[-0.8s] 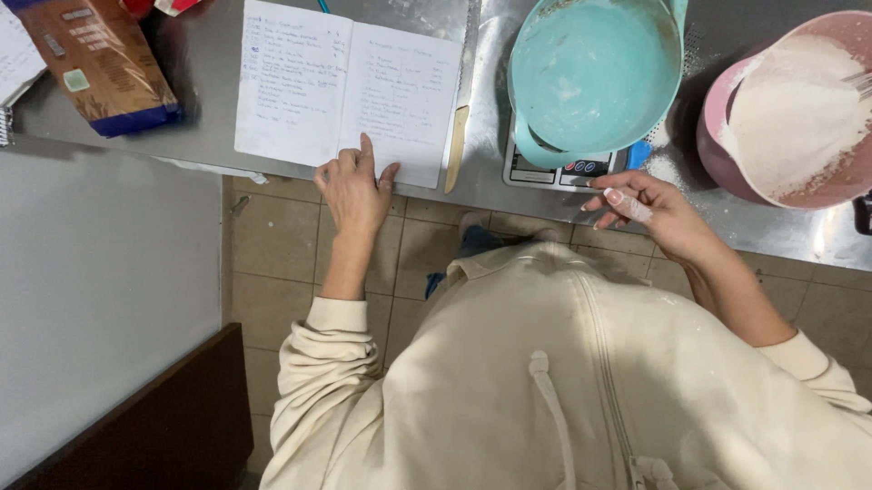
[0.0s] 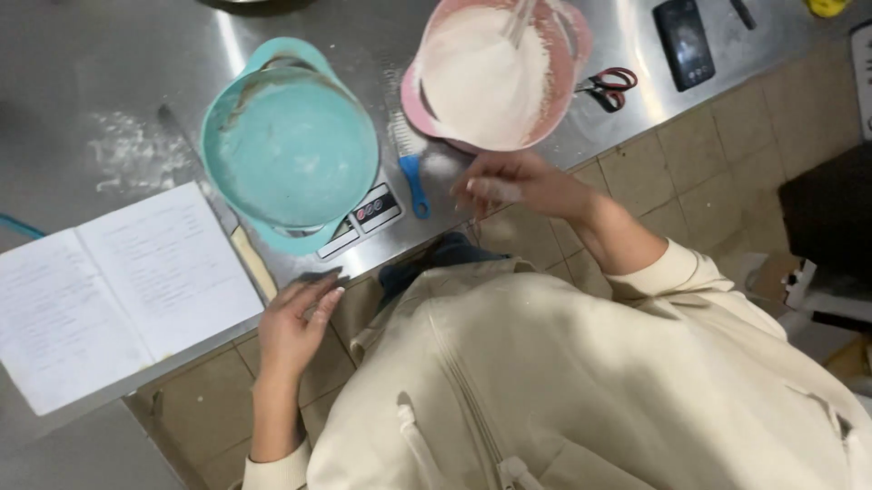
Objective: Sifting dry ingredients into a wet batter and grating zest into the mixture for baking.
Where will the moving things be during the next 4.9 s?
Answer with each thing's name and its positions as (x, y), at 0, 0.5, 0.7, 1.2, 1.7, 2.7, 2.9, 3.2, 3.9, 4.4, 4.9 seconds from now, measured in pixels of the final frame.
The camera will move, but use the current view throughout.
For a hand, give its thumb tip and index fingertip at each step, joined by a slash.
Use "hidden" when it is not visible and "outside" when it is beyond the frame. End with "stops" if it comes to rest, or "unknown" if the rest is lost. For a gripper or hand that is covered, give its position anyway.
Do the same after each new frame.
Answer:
long metal zester grater with blue handle: (406, 144) (406, 144) (371, 195) (357, 213) (337, 274) (455, 71) (449, 65) (445, 74) (531, 94) (526, 98) (537, 99)
left hand: (337, 292)/(330, 278) (396, 257)/(376, 238) (362, 245)/(338, 235) (340, 264)/(319, 260) (323, 347)/(304, 347) (350, 185)/(370, 117) (346, 187)/(372, 118) (350, 184)/(369, 124) (379, 196)/(420, 149) (377, 199)/(418, 153) (381, 196)/(426, 151)
right hand: (480, 179)/(465, 187) (603, 52)/(597, 43) (565, 93)/(558, 72) (541, 132)/(531, 115) (567, 105)/(558, 88) (589, 140)/(580, 123) (582, 145)/(573, 127) (582, 144)/(572, 126) (463, 181)/(450, 114) (468, 170)/(464, 98) (483, 146)/(475, 90)

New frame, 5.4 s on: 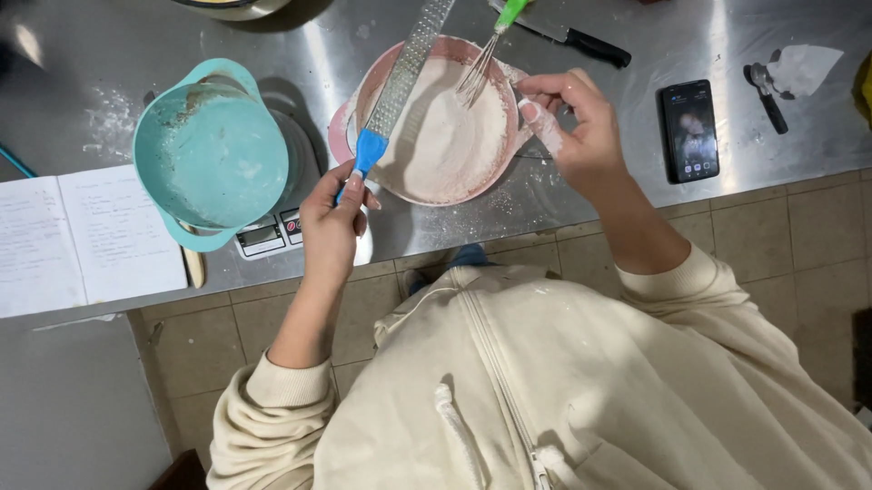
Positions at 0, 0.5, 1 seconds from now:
long metal zester grater with blue handle: (394, 93) (397, 106) (411, 99)
left hand: (359, 177)/(364, 159) (366, 162)/(384, 164) (403, 180)/(420, 180)
right hand: (524, 110)/(522, 87) (530, 150)/(526, 135) (522, 166)/(510, 150)

